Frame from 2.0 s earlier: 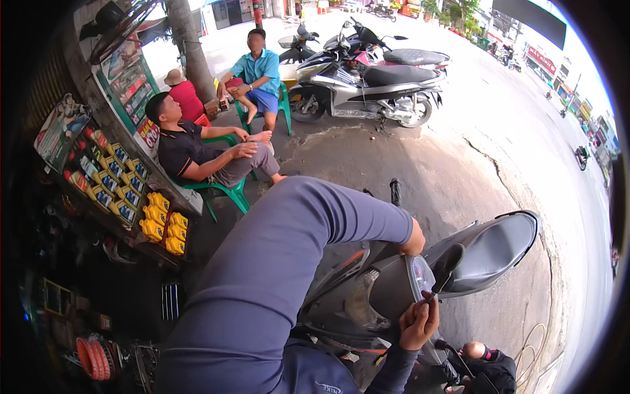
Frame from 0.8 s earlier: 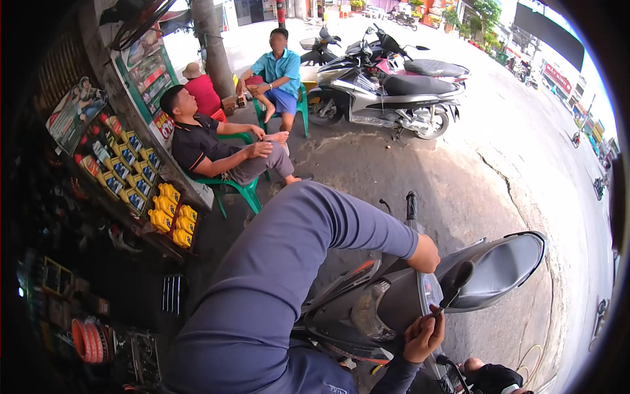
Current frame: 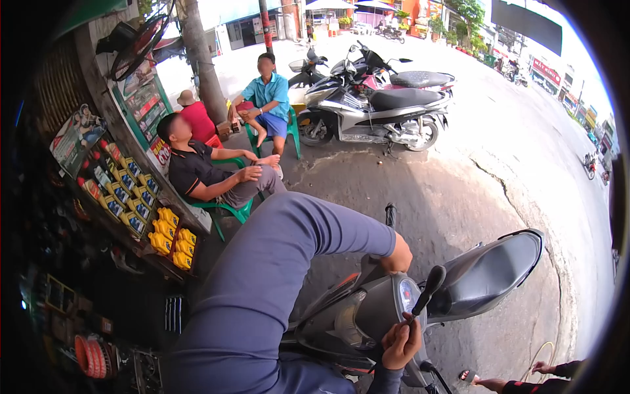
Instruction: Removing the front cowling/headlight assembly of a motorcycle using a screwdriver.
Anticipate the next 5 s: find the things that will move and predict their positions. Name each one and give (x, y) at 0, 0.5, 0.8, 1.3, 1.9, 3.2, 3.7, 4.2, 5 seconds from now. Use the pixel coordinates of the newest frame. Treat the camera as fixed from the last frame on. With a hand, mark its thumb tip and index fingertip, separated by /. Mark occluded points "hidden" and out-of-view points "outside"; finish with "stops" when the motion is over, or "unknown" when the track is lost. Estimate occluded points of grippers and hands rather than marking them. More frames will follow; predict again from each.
long black-handled screwdriver: (421, 301) (425, 304) (426, 308) (424, 316) outside (370, 391) (399, 368) (399, 356) (398, 355)
left hand: (392, 272)/(391, 269) (393, 272)/(394, 267) (396, 276)/(397, 272) (368, 295)/(364, 296) (310, 392)/(308, 392) (359, 377)/(362, 379) (396, 357)/(403, 348) (396, 342)/(401, 336) (397, 340)/(401, 333)
right hand: (408, 323)/(405, 314) (412, 322)/(409, 312) (414, 325)/(413, 313) (408, 332)/(405, 330) outside outside (400, 385)/(406, 377) (402, 372)/(406, 365) (403, 374)/(405, 366)

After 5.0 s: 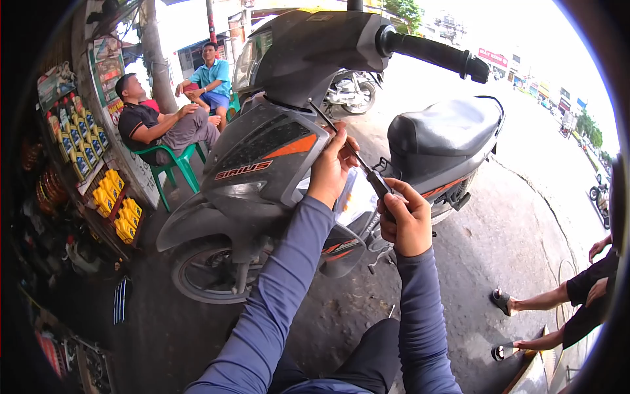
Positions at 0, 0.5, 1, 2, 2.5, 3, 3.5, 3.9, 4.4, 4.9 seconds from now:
long black-handled screwdriver: (358, 160) (361, 158) (359, 162) (375, 163) (401, 171) (380, 172) (368, 154) (368, 159) (364, 159) (404, 216)
left hand: (342, 130)/(345, 125) (344, 128)/(346, 123) (352, 138)/(359, 143) (412, 60)/(409, 40) (421, 53)/(415, 48) (413, 87)/(415, 65) (364, 146)/(365, 141) (313, 105)/(324, 101) (301, 94)/(308, 95) (305, 100)/(310, 100)
right hand: (389, 197)/(383, 182) (395, 192)/(385, 178) (394, 188)/(373, 195) (421, 176)/(395, 174) (425, 178)/(418, 171) (412, 185)/(403, 182) (404, 194)/(420, 179) (401, 194)/(400, 187) (403, 191)/(399, 183) (426, 266)/(429, 257)

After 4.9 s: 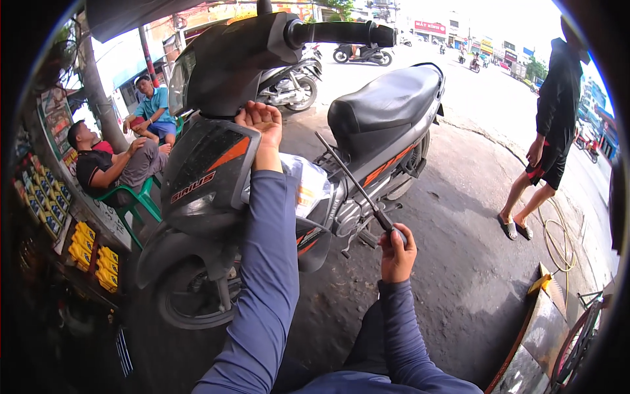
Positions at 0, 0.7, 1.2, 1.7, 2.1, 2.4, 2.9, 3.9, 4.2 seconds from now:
long black-handled screwdriver: (361, 190) (453, 324) (412, 300) (370, 285) (405, 223) (293, 157) (282, 134) stops
left hand: (242, 105)/(246, 104) (353, 296)/(351, 293) (362, 348)/(360, 346) (359, 312)/(354, 312) (369, 240)/(365, 235) (284, 109)/(272, 102) (264, 79)/(257, 74) (270, 78)/(276, 72) (264, 72)/(272, 71)
right hand: (395, 233)/(396, 224) (422, 345)/(427, 338) (409, 318)/(414, 316) (406, 291)/(408, 291) (403, 233)/(397, 238) (301, 192)/(296, 201) (289, 159)/(290, 175) (279, 147)/(283, 149) (278, 140)/(279, 147)

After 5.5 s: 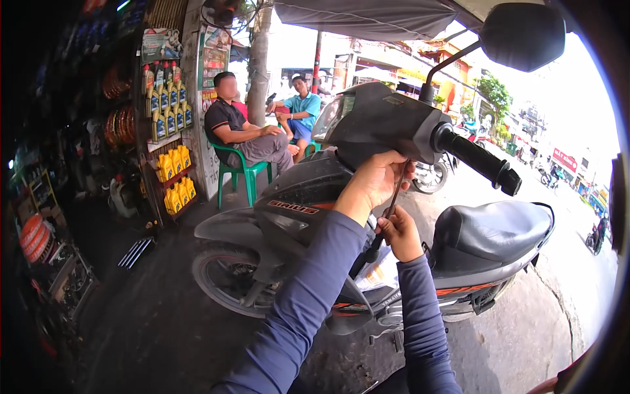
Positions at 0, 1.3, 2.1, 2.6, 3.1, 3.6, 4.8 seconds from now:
long black-handled screwdriver: (390, 212) (392, 214) (525, 188) (522, 193) stops
left hand: (403, 155)/(411, 158) (403, 153)/(411, 157) (408, 161)/(404, 157) (405, 156)/(411, 162) (402, 157)/(407, 163) (412, 157)/(418, 159) (416, 159)/(422, 165)
right hand: (381, 220)/(383, 220) (381, 219)/(386, 222) (500, 164)/(502, 151) (503, 160)/(494, 152) (497, 161)/(491, 155) (502, 162)/(494, 153) (502, 159)/(495, 151)

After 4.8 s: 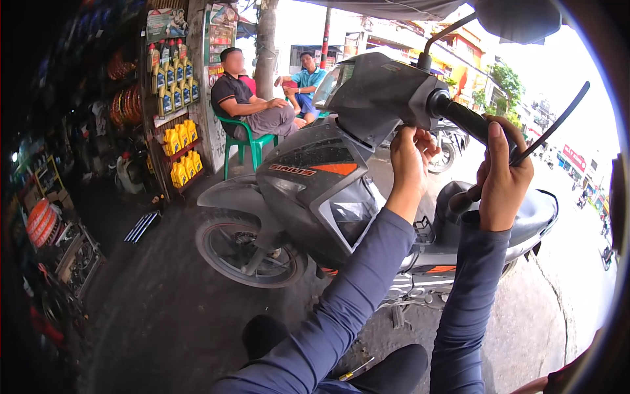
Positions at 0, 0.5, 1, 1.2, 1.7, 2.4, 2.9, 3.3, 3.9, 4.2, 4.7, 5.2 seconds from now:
long black-handled screwdriver: (518, 161) (517, 162) (518, 164) (519, 161) (512, 155) (520, 154) (521, 164) (492, 180) (485, 334) (319, 355) (220, 178) (270, 183)
left hand: (415, 126)/(421, 132) (406, 122)/(406, 123) (407, 121)/(413, 124) (406, 122)/(411, 127) (402, 122)/(409, 132) (404, 121)/(410, 126) (414, 301)/(410, 303) (351, 347)/(344, 342) (217, 322)/(217, 316) (128, 230)/(130, 236) (157, 154)/(155, 157) (245, 126)/(247, 129)
right hand: (498, 126)/(492, 118) (496, 126)/(490, 119) (497, 128)/(492, 124) (493, 126)/(489, 123) (488, 122)/(484, 123) (494, 124)/(489, 126) (504, 132)/(497, 128) (520, 140)/(508, 124) (486, 322)/(470, 341) (307, 360)/(318, 380) (209, 174)/(210, 191) (259, 176)/(260, 189)

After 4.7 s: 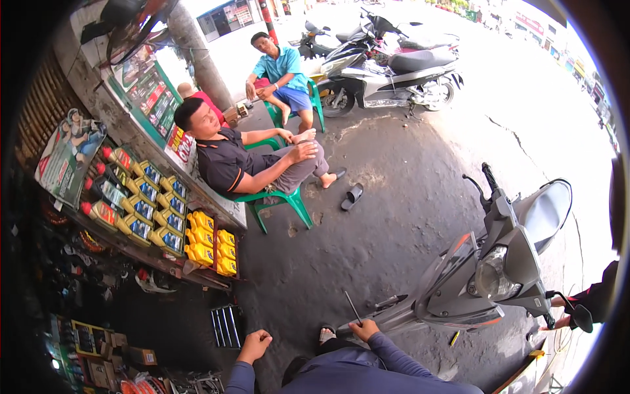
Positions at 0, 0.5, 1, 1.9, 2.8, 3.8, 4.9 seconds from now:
long black-handled screwdriver: (356, 314) (376, 270) (415, 231) (474, 234) (464, 249) (464, 246) (460, 245)
left hand: (272, 339)/(270, 340) (303, 220)/(305, 219) (415, 185)/(417, 188) (461, 224)/(454, 228) (481, 269)/(479, 274) (522, 289)/(513, 311) (467, 250)/(465, 259)
right hand: (351, 322)/(358, 329) (365, 272)/(371, 280) (408, 231)/(408, 238) (475, 225)/(467, 225) (455, 228)/(455, 244) (451, 231)/(454, 240) (442, 221)/(442, 232)

